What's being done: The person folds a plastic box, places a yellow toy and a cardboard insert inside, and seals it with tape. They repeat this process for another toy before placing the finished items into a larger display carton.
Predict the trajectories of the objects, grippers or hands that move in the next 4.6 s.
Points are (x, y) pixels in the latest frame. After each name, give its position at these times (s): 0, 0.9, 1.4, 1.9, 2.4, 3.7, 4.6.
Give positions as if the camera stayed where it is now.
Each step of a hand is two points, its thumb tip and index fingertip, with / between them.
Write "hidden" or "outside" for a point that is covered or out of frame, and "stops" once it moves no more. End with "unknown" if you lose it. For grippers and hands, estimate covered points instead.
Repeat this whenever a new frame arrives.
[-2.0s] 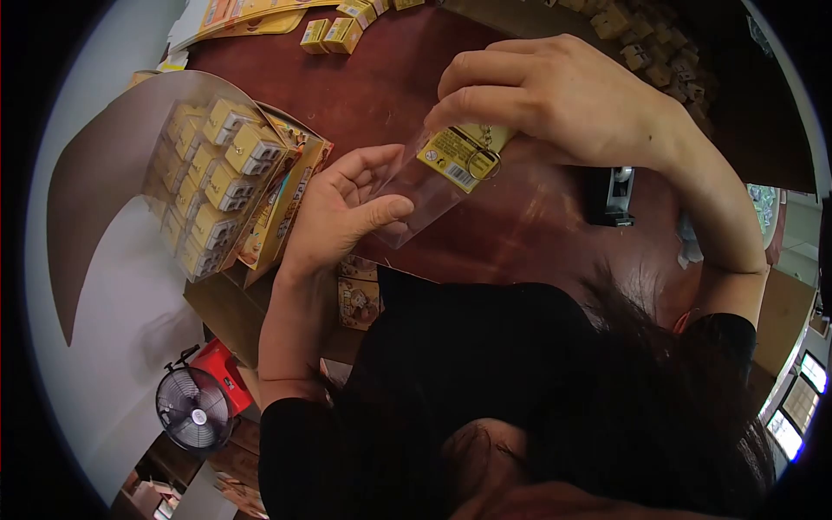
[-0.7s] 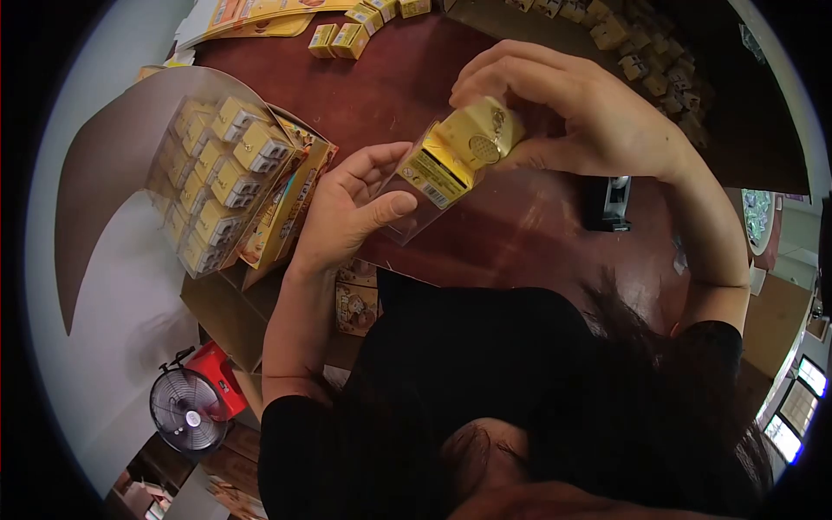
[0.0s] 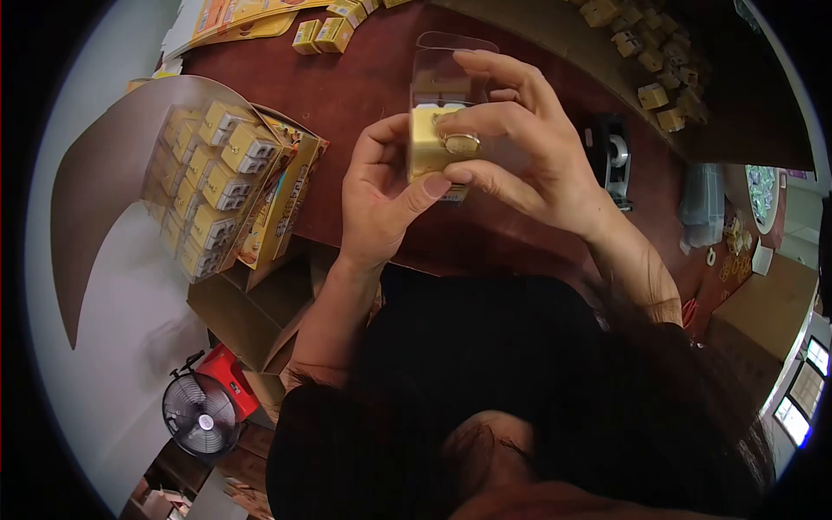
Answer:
clear plastic box: (442, 136) (482, 257) (488, 272) (511, 176) (519, 165) (515, 159) (530, 160)
yellow toy with key ring: (439, 139) (482, 246) (487, 267) (507, 169) (517, 161) (513, 157) (521, 144)
yellow cardboard insert with barcode: (452, 190) (483, 278) (487, 289) (520, 193) (528, 177) (526, 169) (543, 178)
left hand: (447, 178)/(417, 116) (481, 260)/(467, 224) (481, 256)/(476, 241) (502, 192)/(494, 185) (513, 186)/(512, 181) (515, 178)/(511, 159) (528, 160)/(502, 114)
right hand: (457, 194)/(452, 120) (490, 261)/(491, 236) (495, 251)/(495, 242) (644, 196)/(654, 185) (630, 212)/(623, 210) (630, 202)/(645, 196) (620, 223)/(622, 219)

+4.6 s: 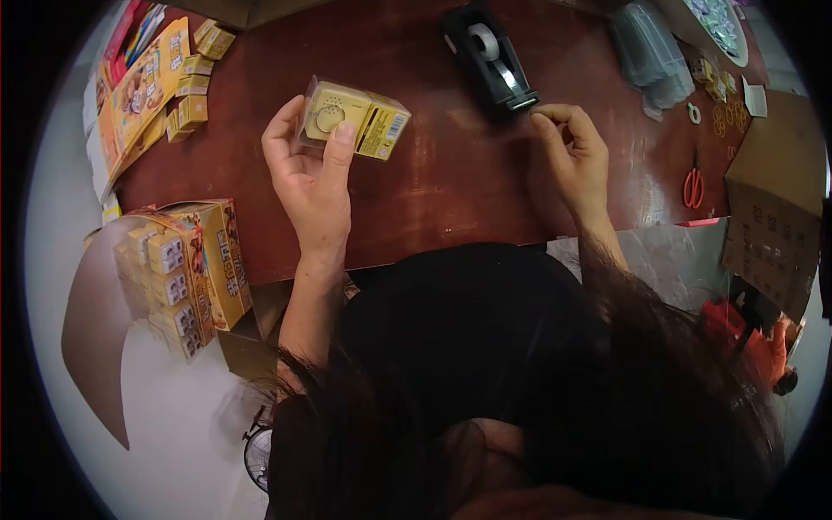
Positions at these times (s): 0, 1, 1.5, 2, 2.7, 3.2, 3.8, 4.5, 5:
clear plastic box: (354, 122) (97, 242) (89, 260) hidden hidden hidden hidden hidden hidden
yellow toy with key ring: (333, 114) (127, 221) (87, 261) hidden hidden hidden hidden hidden hidden
clear plastic box: hidden hidden hidden hidden (649, 39) (659, 39) (331, 144) (301, 220) (303, 194)
flat clear plastic box blank: hidden hidden hidden hidden hidden hidden (306, 143) (257, 181) (257, 181)
left hand: (343, 127)/(302, 101) (111, 267)/(74, 267) (92, 252)/(72, 248) (125, 236)/(114, 222) (247, 163)/(242, 139) (358, 109)/(365, 94) (324, 164)/(348, 144) (305, 267)/(328, 180) (288, 207)/(272, 187)
right hand: (535, 121)/(536, 115) (146, 243)/(98, 213) (113, 251)/(91, 225) (195, 103)/(186, 73) (659, 56)/(687, 52) (659, 67)/(666, 71) (341, 133)/(291, 97) (317, 200)/(310, 180) (319, 205)/(298, 154)

